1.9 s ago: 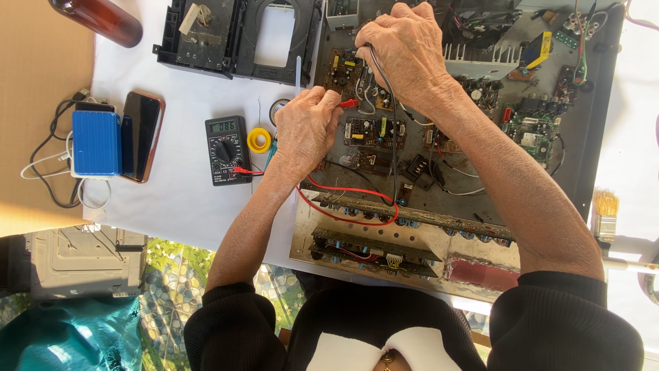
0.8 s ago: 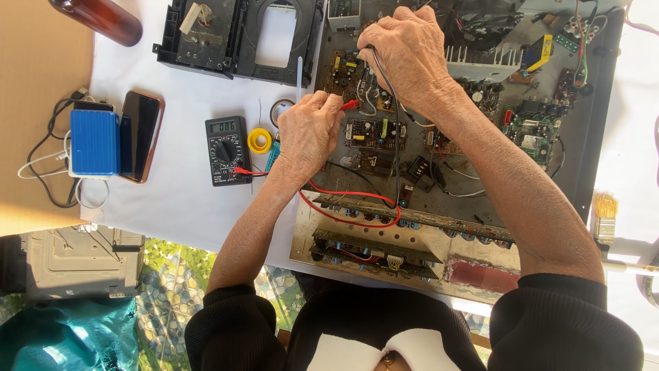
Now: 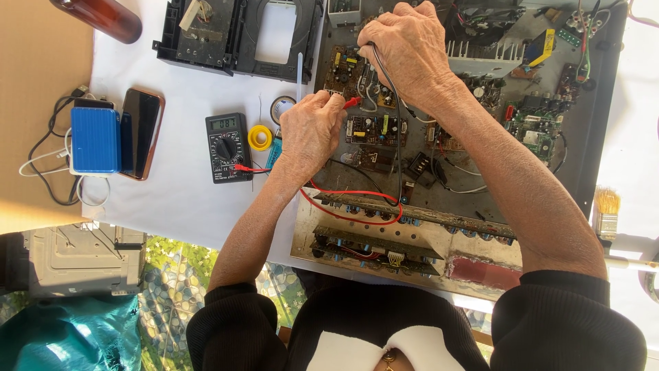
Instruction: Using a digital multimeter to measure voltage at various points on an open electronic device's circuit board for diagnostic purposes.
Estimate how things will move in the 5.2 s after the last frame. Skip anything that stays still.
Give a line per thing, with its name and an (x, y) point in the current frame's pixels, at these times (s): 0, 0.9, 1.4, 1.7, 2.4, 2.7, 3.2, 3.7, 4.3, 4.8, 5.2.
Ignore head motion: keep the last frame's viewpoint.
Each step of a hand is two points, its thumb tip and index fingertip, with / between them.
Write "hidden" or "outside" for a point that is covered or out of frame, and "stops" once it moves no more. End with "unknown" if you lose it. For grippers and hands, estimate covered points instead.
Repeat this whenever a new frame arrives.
red multimeter probe: (351, 102) (350, 102) (347, 96) (358, 89) stops
black multimeter probe: (371, 45) (388, 41) (377, 59) stops
left hand: (338, 108)/(336, 110) (339, 108)/(336, 109) (336, 104)/(333, 105) (347, 95)/(344, 95) stops
right hand: (359, 44)/(366, 49) (390, 41)/(381, 52) (391, 59)/(378, 74) (393, 55)/(379, 73) (390, 59)/(378, 73) (389, 55)/(375, 66) stops

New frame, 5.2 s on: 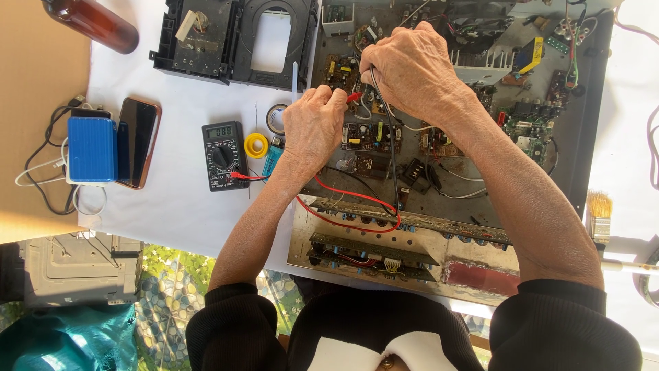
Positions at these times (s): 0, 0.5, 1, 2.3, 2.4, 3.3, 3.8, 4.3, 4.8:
right hand: (376, 63)/(370, 79) (372, 65)/(369, 76) (375, 63)/(369, 76) (376, 70)/(369, 84) (378, 72)/(369, 84) (377, 72)/(369, 83) (371, 73)/(377, 79) (362, 71)/(381, 79) (365, 66)/(383, 80)

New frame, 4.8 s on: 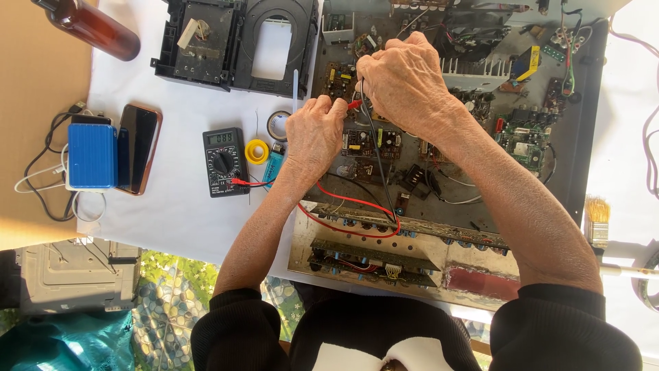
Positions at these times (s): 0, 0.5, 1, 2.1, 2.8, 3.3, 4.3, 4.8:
red multimeter probe: (353, 105) (353, 104) (353, 105) (353, 105) (352, 105) (353, 104) (329, 76) (330, 79)
left hand: (338, 110)/(337, 114) (337, 110)/(338, 114) (336, 113)/(338, 113) (336, 112)/(336, 114) (337, 111)/(337, 115) (337, 112)/(337, 115) (310, 88)/(315, 84) (320, 88)/(317, 88)
right hand: (366, 74)/(384, 88) (377, 77)/(373, 89) (376, 68)/(375, 84) (375, 69)/(374, 85) (370, 73)/(369, 88) (366, 82)/(373, 87) (362, 79)/(376, 82) (372, 73)/(379, 82)

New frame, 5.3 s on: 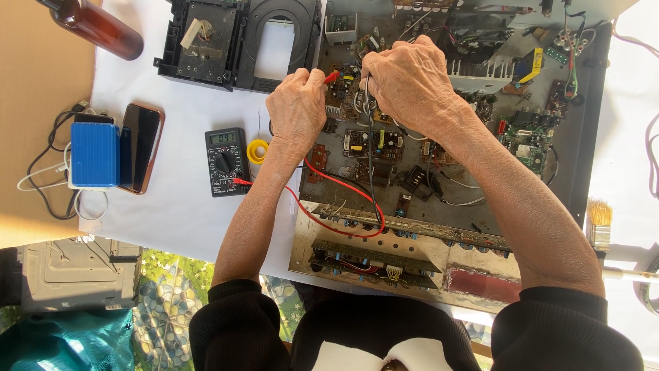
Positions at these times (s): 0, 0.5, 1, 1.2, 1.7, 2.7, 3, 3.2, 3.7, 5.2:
red multimeter probe: (331, 77) (337, 71) (338, 72) (340, 72) (340, 71) (346, 68) (343, 69) (343, 68) (339, 70) (336, 73)
left hand: (318, 86)/(316, 87) (323, 76)/(324, 79) (328, 78)/(324, 82) (325, 80)/(326, 83) (328, 81)/(327, 81) (315, 87)/(327, 80) (315, 87)/(327, 80) (318, 89)/(328, 76) (321, 81)/(323, 79) (323, 78)/(322, 80)

